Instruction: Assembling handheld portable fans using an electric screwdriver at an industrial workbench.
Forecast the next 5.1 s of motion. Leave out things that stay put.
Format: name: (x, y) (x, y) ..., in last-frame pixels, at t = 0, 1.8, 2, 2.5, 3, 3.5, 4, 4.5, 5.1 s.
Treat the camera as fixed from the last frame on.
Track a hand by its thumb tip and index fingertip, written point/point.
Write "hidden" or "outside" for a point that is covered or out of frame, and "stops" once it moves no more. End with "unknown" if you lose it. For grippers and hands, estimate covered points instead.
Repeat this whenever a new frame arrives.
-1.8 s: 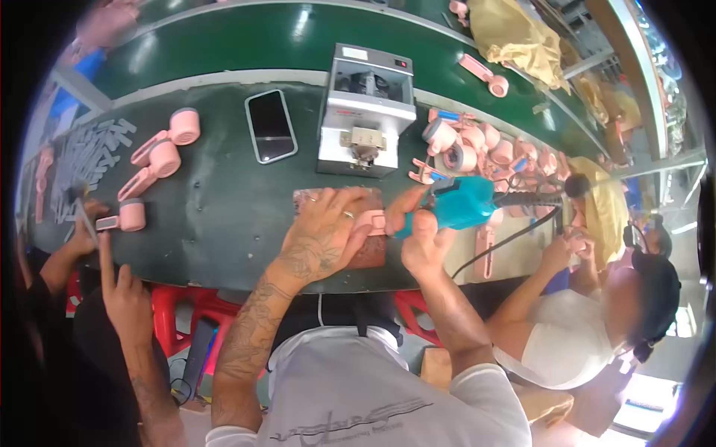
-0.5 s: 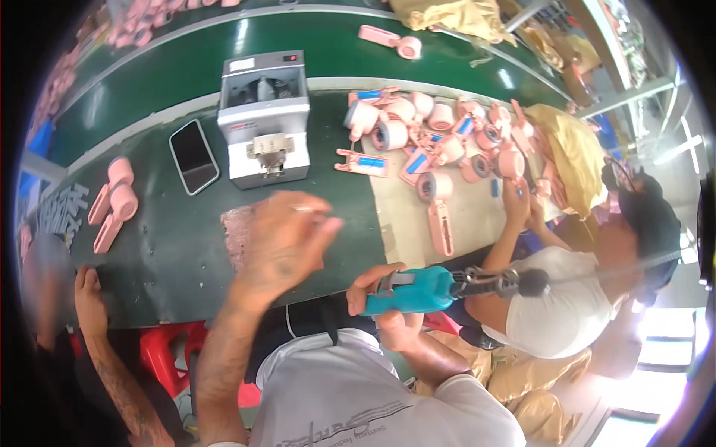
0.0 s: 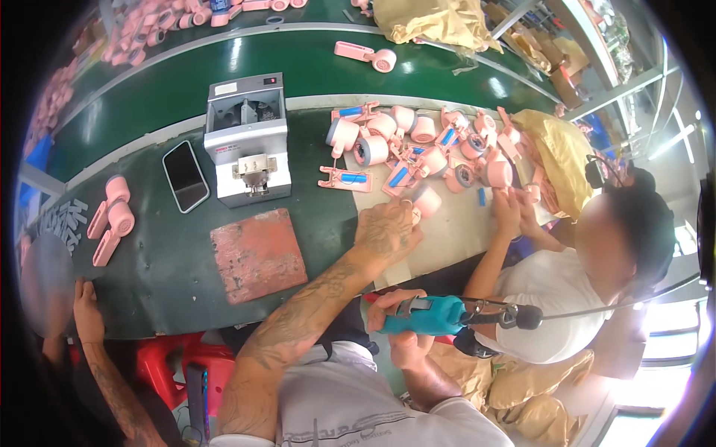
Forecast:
teal electric screwdriver: (425, 316) (325, 165) (325, 168) (305, 155) (284, 130) (339, 184) (340, 192) (389, 241) (380, 289)
pink handheld fan: (421, 207) (293, 233) (291, 233) (291, 233) (293, 232) (291, 229) (292, 230) (295, 263) (106, 250)
left hand: (420, 228)/(403, 216) (289, 251)/(270, 235) (289, 252)/(270, 234) (288, 249)/(269, 231) (284, 246)/(271, 236) (280, 244)/(269, 229) (278, 242)/(268, 226) (260, 282)/(266, 254) (171, 248)/(157, 231)
right hand: (408, 342)/(385, 296) (286, 185)/(289, 167) (286, 186)/(289, 177) (272, 170)/(277, 168) (248, 147)/(256, 142) (298, 202)/(296, 184) (300, 214)/(302, 204) (392, 254)/(340, 234) (361, 321)/(335, 282)

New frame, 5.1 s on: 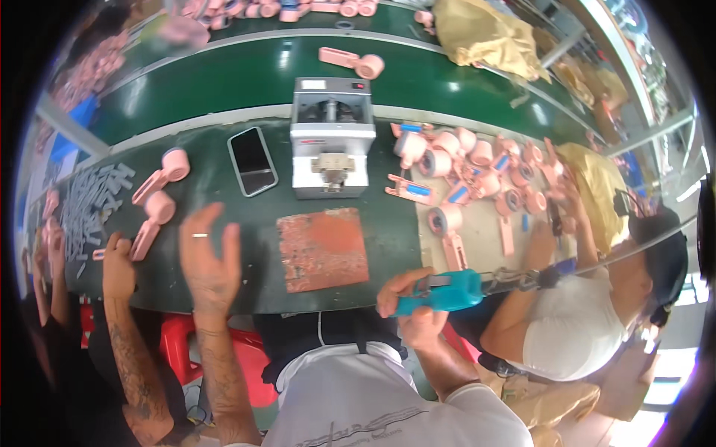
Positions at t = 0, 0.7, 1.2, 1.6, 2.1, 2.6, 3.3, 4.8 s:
teal electric screwdriver: (443, 293) (480, 311) (460, 222) (391, 126) (391, 148) (414, 182) (403, 148) (429, 210)
pink handheld fan: (449, 234) (436, 224) (366, 236) (358, 242) stops
left hand: (231, 230)/(219, 211) (420, 265)/(427, 247) (352, 254)/(343, 240) (351, 250)/(342, 231) (353, 249)/(339, 230) (354, 251)/(335, 234) (351, 249)/(336, 230) (345, 250)/(339, 233)
right hand: (426, 319)/(399, 283) (466, 334)/(439, 296) (445, 235)/(413, 208) (354, 132)/(350, 128) (350, 154)/(347, 153) (374, 192)/(369, 186) (362, 150)/(358, 148) (392, 221)/(380, 203)

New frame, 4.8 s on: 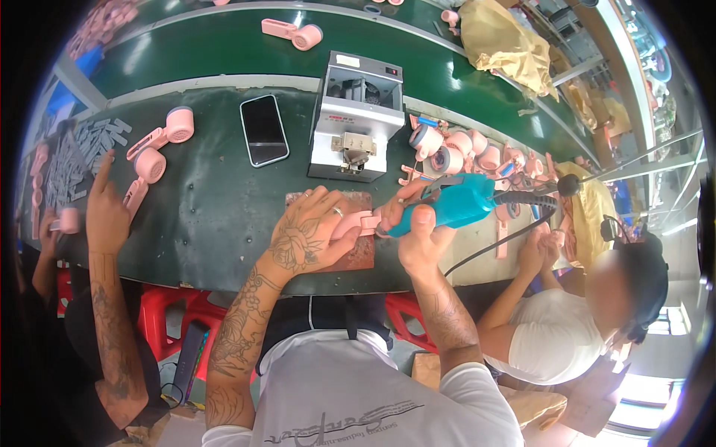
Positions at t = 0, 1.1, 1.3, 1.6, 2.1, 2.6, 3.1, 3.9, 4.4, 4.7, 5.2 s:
teal electric screwdriver: (452, 205) (487, 265) (476, 249) (436, 171) (445, 165) (443, 170) (443, 174) (438, 184) (422, 179) (418, 177) (409, 181)
pink handheld fan: (367, 222) (325, 228) (244, 195) (180, 164) stops
left hand: (352, 234)/(347, 216) (293, 237)/(295, 219) (222, 212)/(221, 197) (222, 195)/(214, 170) (219, 224)/(222, 202) (142, 183)/(144, 170) (132, 209)/(128, 215) (391, 308)/(370, 305) (271, 225)/(265, 235) stops
right hand: (417, 211)/(400, 191) (478, 277)/(437, 239) (468, 259)/(433, 231) (417, 171)/(405, 161) (437, 167)/(413, 172) (442, 168)/(414, 169) (441, 174)/(419, 160) (428, 190)/(412, 166) (399, 191)/(391, 167) (391, 189)/(395, 163) (379, 190)/(380, 170)

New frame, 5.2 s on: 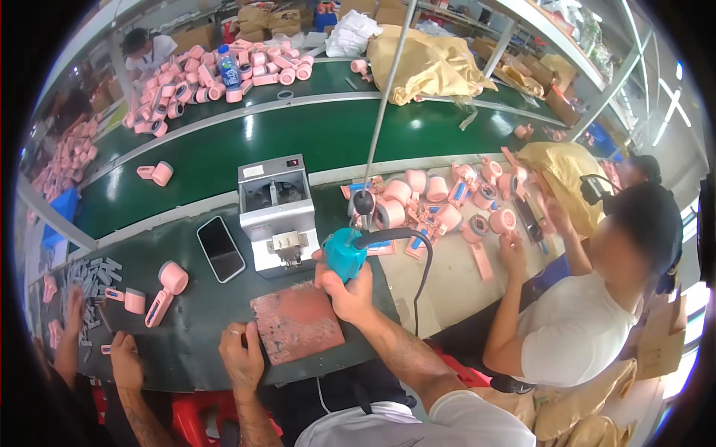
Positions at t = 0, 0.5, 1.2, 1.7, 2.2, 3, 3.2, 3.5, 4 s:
teal electric screwdriver: (343, 255) (364, 259) (355, 276) (372, 243) (383, 235) (385, 217) (391, 207) (388, 207) (382, 208)
red plastic stool: (247, 441) (247, 441) (247, 441) (247, 441) (247, 441) (263, 435) (276, 433) (286, 431) outside
left hand: (250, 326)/(247, 337) (328, 354)/(324, 355) (352, 371)/(346, 374) (341, 354)/(335, 355) (307, 385)/(305, 383) outside outside outside outside
right hand: (316, 275)/(317, 255) (344, 277)/(342, 246) (361, 277)/(360, 252) (362, 245)/(352, 250) (370, 237)/(355, 233) (369, 215)/(362, 200) (371, 210)/(366, 195) stops

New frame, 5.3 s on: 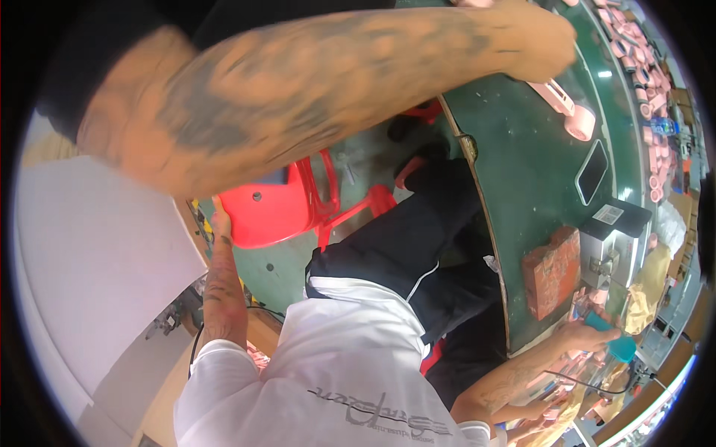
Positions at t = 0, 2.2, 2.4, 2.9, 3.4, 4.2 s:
teal electric screwdriver: (612, 337) (594, 356) (593, 367) (587, 368) (583, 376) (571, 358)
red plastic stool: (266, 203) (246, 189) stops
left hand: (214, 193)/(226, 203) (409, 208)/(399, 216) (429, 220)/(418, 228) (397, 230)/(390, 236) (393, 260)/(390, 266) (409, 180)/(404, 182)
right hand: (618, 334)/(618, 315) (597, 359)/(602, 333) (594, 375)/(598, 345) (591, 371)/(592, 347) (587, 381)/(587, 361) (570, 356)/(568, 339)

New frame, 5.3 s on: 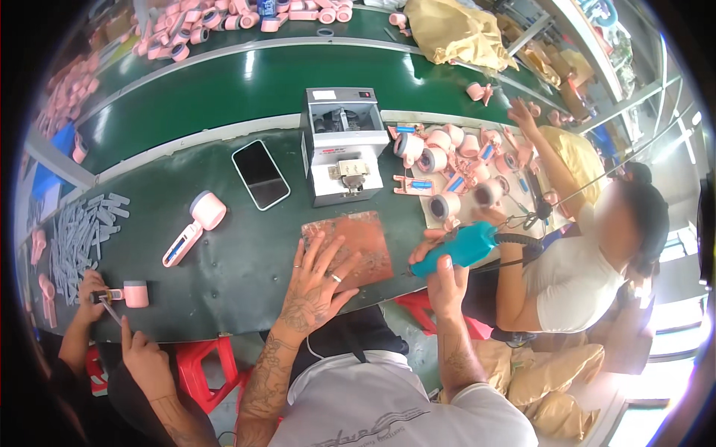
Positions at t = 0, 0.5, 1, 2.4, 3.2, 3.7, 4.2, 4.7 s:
teal electric screwdriver: (459, 248) (484, 277) (486, 269) (406, 151) (431, 182) (415, 145) (410, 151) (445, 199)
pink handheld fan: (446, 215) (446, 215) (428, 237) (374, 231) stops
left hand: (355, 293)/(358, 254) (444, 262)/(437, 245) (410, 265)/(422, 244) (372, 247)/(363, 223) (377, 250)/(359, 230) (369, 244)/(362, 226) stops
right hand: (446, 258)/(431, 233) (467, 292)/(455, 262) (467, 284)/(460, 255) (377, 160)/(365, 158) (404, 193)/(392, 190) (384, 153)/(371, 147) (381, 160)/(371, 157) (419, 211)/(402, 200)

